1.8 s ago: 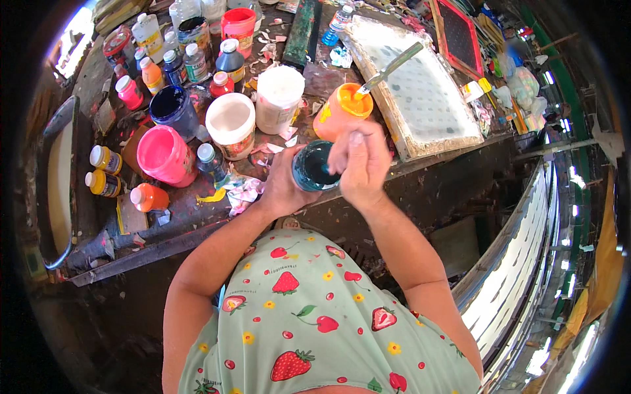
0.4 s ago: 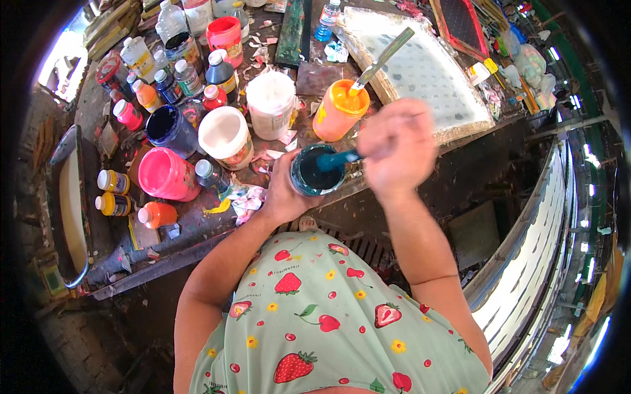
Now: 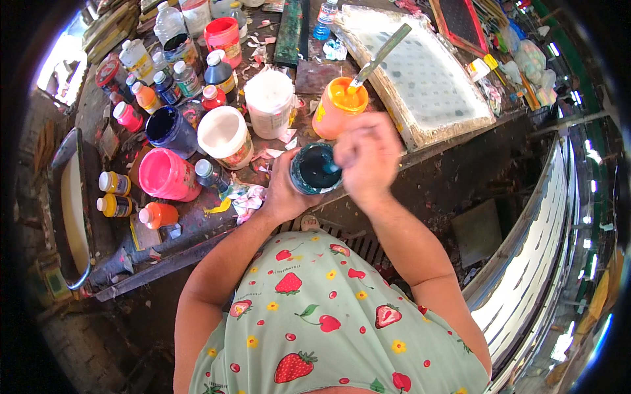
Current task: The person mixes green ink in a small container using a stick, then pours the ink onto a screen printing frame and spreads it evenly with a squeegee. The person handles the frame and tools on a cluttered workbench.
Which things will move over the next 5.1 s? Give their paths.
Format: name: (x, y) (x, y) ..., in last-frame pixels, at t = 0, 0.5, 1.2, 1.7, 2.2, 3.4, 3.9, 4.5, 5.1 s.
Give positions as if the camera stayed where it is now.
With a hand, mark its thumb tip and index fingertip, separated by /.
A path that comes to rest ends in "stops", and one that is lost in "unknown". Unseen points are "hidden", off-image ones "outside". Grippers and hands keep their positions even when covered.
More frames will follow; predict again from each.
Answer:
dark green ink container: (315, 169) (314, 168) (306, 179) (321, 169) (316, 169) (285, 161) (315, 171) (315, 171) hidden
green-stained mixing stick: (335, 164) (339, 163) (338, 165) (338, 167) (328, 174) (289, 135) (330, 151) hidden hidden
left hand: (320, 193)/(301, 151) (320, 192)/(299, 150) (319, 191)/(300, 148) (325, 192)/(305, 149) (323, 189)/(303, 150) (298, 185)/(275, 154) (358, 235)/(359, 192) (423, 216)/(422, 210) (473, 190)/(477, 184)
right hand: (364, 127)/(355, 124) (393, 113)/(381, 111) (316, 164)/(296, 166) (380, 114)/(370, 106) (351, 131)/(336, 130) (414, 232)/(422, 226) (454, 229)/(459, 224) (473, 243)/(478, 238) (493, 252)/(499, 248)

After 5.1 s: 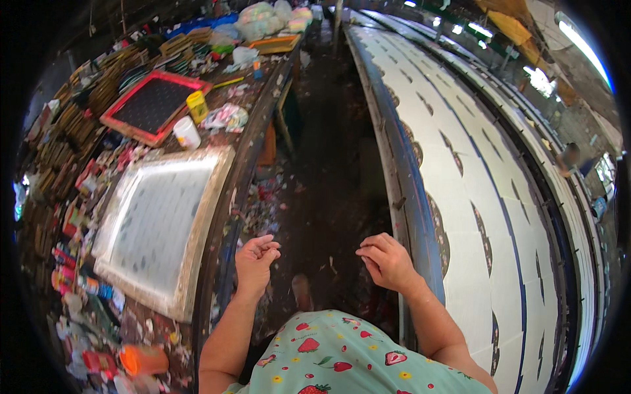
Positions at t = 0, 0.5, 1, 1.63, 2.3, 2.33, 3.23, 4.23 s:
left hand: (275, 248)/(271, 236) (283, 157)/(285, 147) (290, 123)/(290, 124) (304, 99)/(303, 103) (322, 79)/(326, 75) (322, 79)/(326, 75) (312, 86)/(316, 81) (283, 114)/(278, 114)
right hand: (367, 259)/(362, 252) (324, 204)/(318, 198) (342, 145)/(340, 143) (365, 111)/(364, 111) (360, 101)/(359, 101) (358, 101)/(358, 101) (372, 98)/(371, 90) (367, 77)/(365, 74)

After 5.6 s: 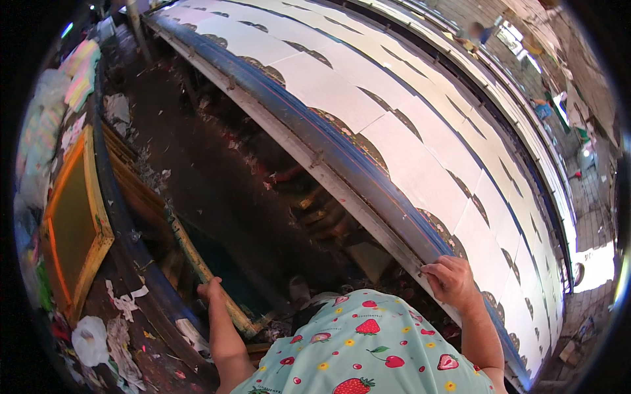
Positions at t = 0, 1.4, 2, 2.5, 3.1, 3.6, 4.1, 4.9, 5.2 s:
wooden printing frame with green mesh: (219, 268) (62, 169) (189, 31) (379, 8) (444, 42) (509, 85) (541, 132) (552, 166) (559, 233)
left hand: (218, 279)/(205, 284) (152, 341)/(101, 328) (150, 348)/(82, 304) (252, 197)/(207, 123) (383, 162)/(369, 121) (435, 185)/(429, 139) (479, 201)/(482, 163) (506, 221)/(506, 207) (516, 264)/(525, 256)
right hand: (428, 274)/(426, 271) (441, 259)/(442, 258) (465, 257)/(464, 256) (466, 271)/(465, 266) (464, 320)/(466, 312) (519, 300)/(523, 296) (532, 304)/(536, 302) (530, 329)/(532, 325) (575, 309)/(578, 291)

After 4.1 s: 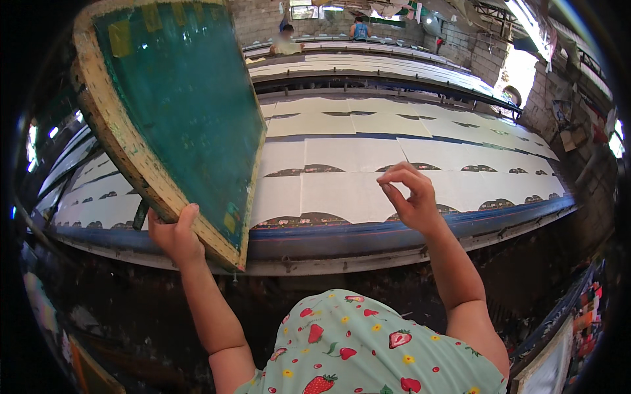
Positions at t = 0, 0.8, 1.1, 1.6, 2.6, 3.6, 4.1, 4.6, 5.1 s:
wooden printing frame with green mesh: (177, 123) (262, 95) (348, 108) (372, 159) (382, 169) (378, 143) (393, 175) (389, 183) (391, 188)
left hand: (189, 205)/(169, 189) (266, 174)/(252, 168) (322, 184)/(310, 172) (359, 228)/(362, 205) (280, 186)/(277, 189) (258, 127)/(255, 126) (292, 162)/(288, 161) (291, 174)/(287, 173) (292, 180)/(289, 179)
right hand: (384, 187)/(380, 181) (453, 194)/(450, 189) (475, 120)/(458, 105) (495, 143)/(476, 124) (485, 166)/(476, 140) (490, 160)/(478, 149) (475, 173)/(464, 167) (471, 179)/(459, 175) (469, 182)/(459, 178)

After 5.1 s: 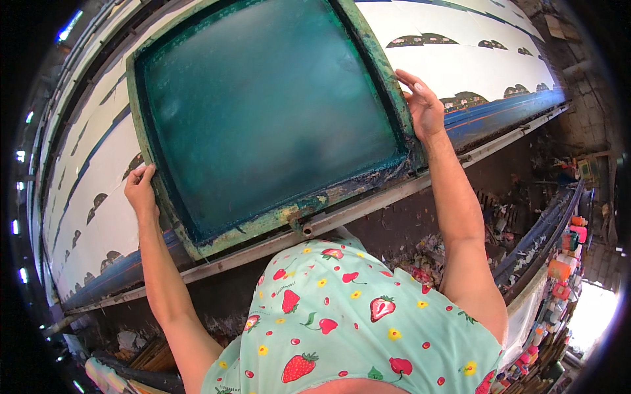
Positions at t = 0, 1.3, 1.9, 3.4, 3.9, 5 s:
left hand: (151, 165)/(149, 166) (107, 231)/(115, 230) unknown
right hand: (418, 84)/(398, 70) (433, 275)/(436, 271) (464, 258)/(466, 252) (444, 267)/(448, 262) (432, 260)/(434, 255) (419, 258)/(419, 253)

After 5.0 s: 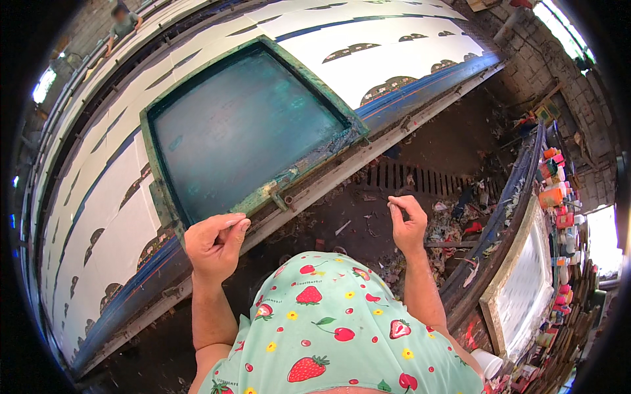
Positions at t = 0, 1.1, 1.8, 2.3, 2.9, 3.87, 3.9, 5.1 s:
left hand: (241, 222)/(238, 221) (236, 221)/(233, 218) (232, 218)/(230, 215) (292, 197)/(289, 194) (446, 179)/(445, 175) (508, 103)/(518, 109) (510, 106)/(520, 111) (532, 169)/(542, 182)
right hand: (394, 204)/(391, 198) (380, 202)/(377, 196) (362, 217)/(361, 210) (378, 241)/(378, 235) (475, 216)/(477, 211) (536, 174)/(536, 176) (542, 172)/(542, 176) (567, 172)/(568, 173)

